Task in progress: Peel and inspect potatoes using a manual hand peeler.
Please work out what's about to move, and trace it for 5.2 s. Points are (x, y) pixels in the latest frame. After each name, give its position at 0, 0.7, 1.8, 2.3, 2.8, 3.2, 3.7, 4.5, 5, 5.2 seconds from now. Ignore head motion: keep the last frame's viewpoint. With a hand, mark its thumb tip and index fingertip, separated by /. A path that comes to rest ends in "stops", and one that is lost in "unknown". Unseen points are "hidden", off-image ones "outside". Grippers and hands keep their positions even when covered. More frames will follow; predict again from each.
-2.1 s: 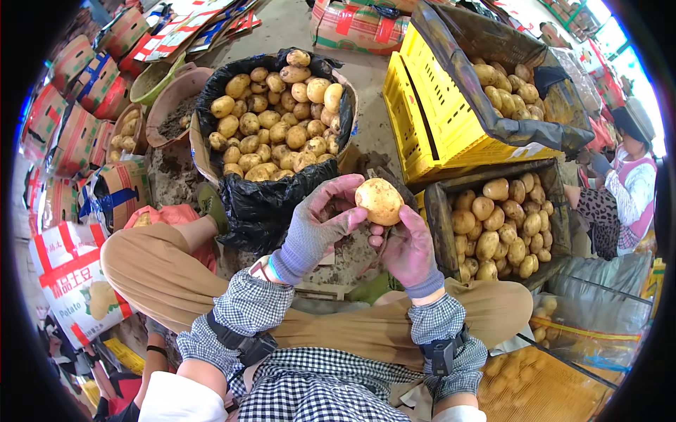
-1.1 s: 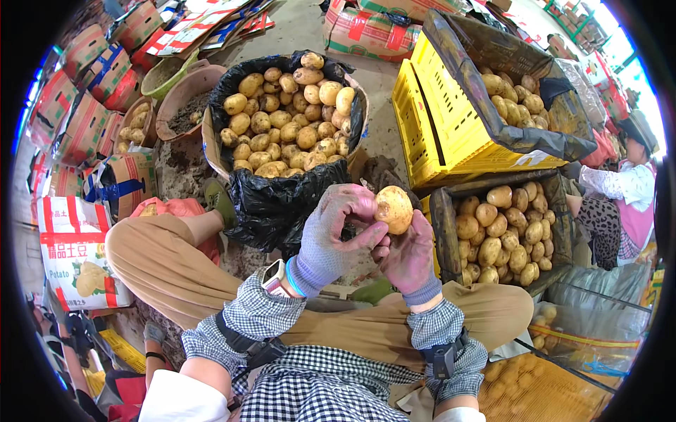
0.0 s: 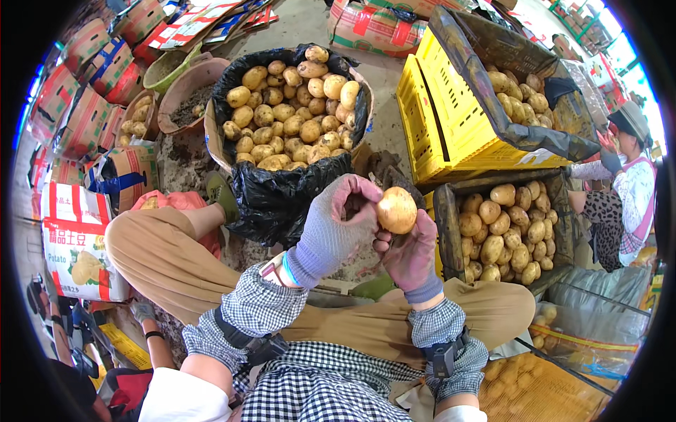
small yellow potato: (397, 210) (472, 201) hidden hidden hidden hidden hidden hidden hidden hidden
muddy oval potato: hidden hidden hidden (325, 124) (335, 124) (371, 182) (350, 199) (339, 198) stops
muddy metal peeling blade: hidden (442, 194) (437, 199) (425, 193) (420, 186) (401, 184) (363, 191) (335, 210) (371, 188) (373, 184)
left hand: (375, 208)/(371, 201) (379, 218)/(379, 209) (270, 112)/(262, 114) (322, 133)/(315, 111) (339, 120)/(338, 111) (381, 211)/(378, 165) (363, 218)/(357, 185) (324, 185)/(348, 187) (320, 179)/(347, 182) (344, 208)/(348, 177)
right hand: (425, 210)/(386, 205) (487, 218)/(466, 199) (456, 210)/(443, 201) (431, 206)/(419, 199) (421, 208)/(427, 191) (406, 217)/(412, 187) (379, 216)/(376, 193) (358, 224)/(352, 204) (375, 212)/(374, 191) (385, 204)/(381, 188)

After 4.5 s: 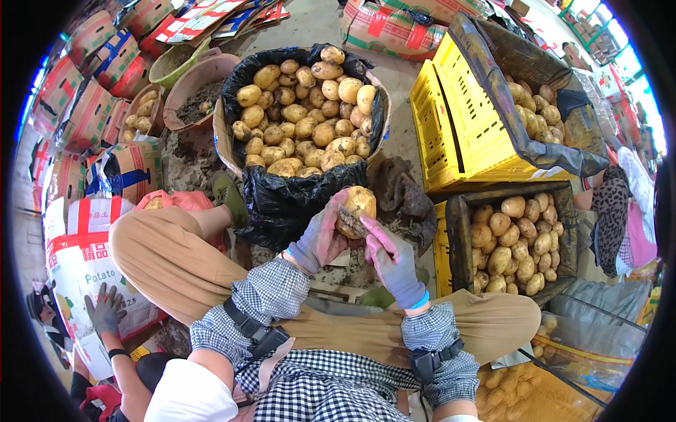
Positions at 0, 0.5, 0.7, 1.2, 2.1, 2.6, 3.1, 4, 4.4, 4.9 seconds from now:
muddy oval potato: (356, 209) (358, 206) (362, 210) (364, 218) (360, 216) (363, 222) (358, 217) (359, 215) (353, 211) (350, 207)
muddy metal peeling blade: (352, 222) (389, 200) (391, 196) (392, 195) (378, 191) (381, 191) (377, 197) (373, 201) (364, 213) (388, 193)
left hand: (341, 195)/(365, 197) (338, 189)/(364, 192) (363, 221)/(366, 188) (367, 239)/(368, 198) (367, 237)/(361, 201) (368, 244)/(366, 205) (366, 245)/(359, 196) (364, 240)/(361, 193) (361, 236)/(358, 192) (341, 204)/(351, 187)
right hand: (375, 236)/(369, 216) (392, 225)/(392, 203) (403, 218)/(399, 199) (390, 224)/(393, 206) (380, 222)/(379, 206) (384, 218)/(380, 207) (391, 219)/(387, 197) (389, 219)/(379, 204) (380, 225)/(376, 205) (396, 217)/(392, 198)

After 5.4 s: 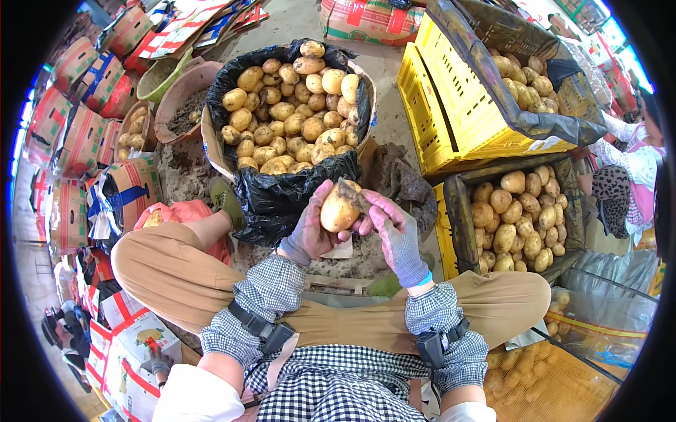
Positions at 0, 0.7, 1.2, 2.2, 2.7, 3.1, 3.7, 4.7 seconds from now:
muddy oval potato: (341, 206) (392, 204) hidden hidden hidden hidden hidden hidden
large pale oval potato: (351, 88) (351, 88) (353, 88) (404, 197) (398, 199) (447, 192) hidden hidden
rounded pale yellow potato: (334, 81) (334, 81) (334, 81) (334, 81) (334, 81) (334, 81) (333, 86) (403, 187)
muddy metal peeling blade: (354, 196) (419, 187) (460, 181) (457, 175) (455, 171) (451, 188) (445, 206) (443, 166)
left hand: (322, 184)/(354, 193) (380, 223)/(378, 188) (346, 103)/(334, 79) (390, 226)/(399, 159) (394, 221)/(388, 169) (401, 192)/(401, 160) (342, 95)/(326, 78) (388, 215)/(387, 153)
right hand: (376, 209)/(366, 193) (419, 197)/(396, 188) (477, 201)/(464, 186) (413, 218)/(416, 181) (392, 226)/(426, 181) (455, 210)/(456, 190) (469, 209)/(451, 194) (402, 222)/(416, 172)

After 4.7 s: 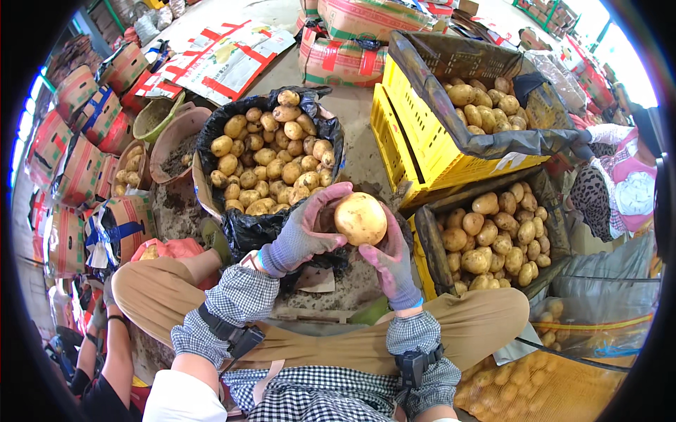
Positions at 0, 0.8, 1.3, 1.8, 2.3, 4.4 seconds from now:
rounded pale yellow potato: (360, 218) (370, 227) (502, 230) hidden hidden hidden
blemished yellow potato: hidden hidden hidden (295, 170) (329, 196) (358, 220)
muddy metal peeling blade: (399, 196) (442, 238) (465, 261) (434, 225) (395, 184) (400, 193)
left hand: (349, 244)/(348, 190) (353, 235)/(357, 202) (307, 188)/(310, 175) (296, 170)/(301, 163) (308, 190)/(335, 169) (345, 244)/(343, 205)
right hand: (363, 249)/(378, 205) (383, 234)/(377, 216) (514, 241)/(496, 225) unknown

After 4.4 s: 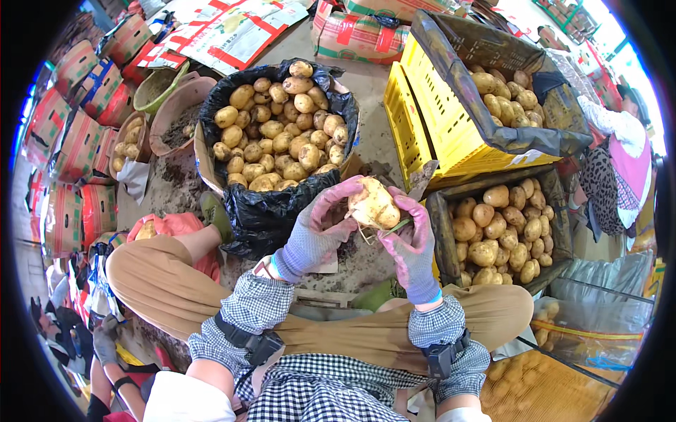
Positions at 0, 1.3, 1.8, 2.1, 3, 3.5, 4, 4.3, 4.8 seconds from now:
blemished yellow potato: (374, 205) (376, 216) (370, 222) (370, 211) (374, 209) (385, 218) (375, 226) (379, 234) (389, 235)
muddy metal peeling blade: (420, 180) hidden (412, 181) (402, 182) (412, 187) (399, 185) (395, 181) (411, 183) (413, 185)
left hand: (358, 229)/(359, 188) (368, 235)/(364, 195) (364, 225)/(368, 199) (364, 241)/(356, 191) (365, 246)/(373, 222) (362, 233)/(356, 209) (347, 227)/(352, 212) (371, 245)/(370, 221) (380, 262)/(383, 244)
right hand: (380, 234)/(399, 201) (386, 220)/(380, 200) (375, 247)/(384, 202) (366, 244)/(382, 191) (375, 240)/(392, 197) (403, 237)/(388, 200) (382, 251)/(379, 203) (386, 258)/(386, 210) (391, 256)/(392, 211)

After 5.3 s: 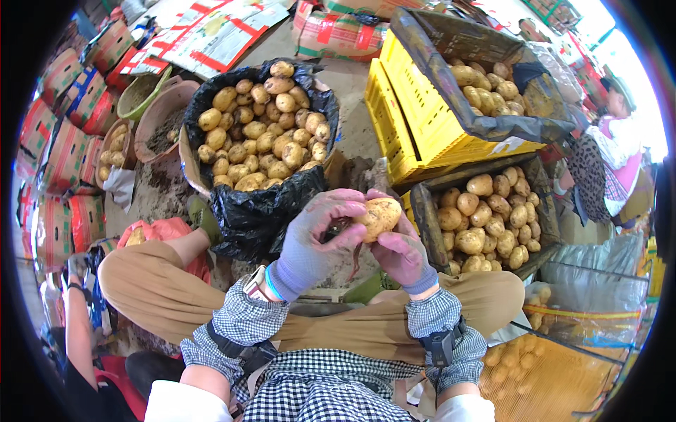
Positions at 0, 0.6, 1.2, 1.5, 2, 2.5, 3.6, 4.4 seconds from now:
small oval yellow potato: hidden hidden hidden hidden hidden (358, 175) (369, 216) (372, 217)
muddy metal peeling blade: (380, 176) hidden hidden hidden (430, 186) (415, 181) (396, 183) (396, 181)
left hand: (359, 228)/(361, 215) (286, 155)/(291, 142) (324, 200)/(322, 187) (291, 153)/(290, 137) (293, 157)/(290, 148) (343, 153)/(365, 170) (352, 196)/(373, 210) (371, 215)/(373, 203)

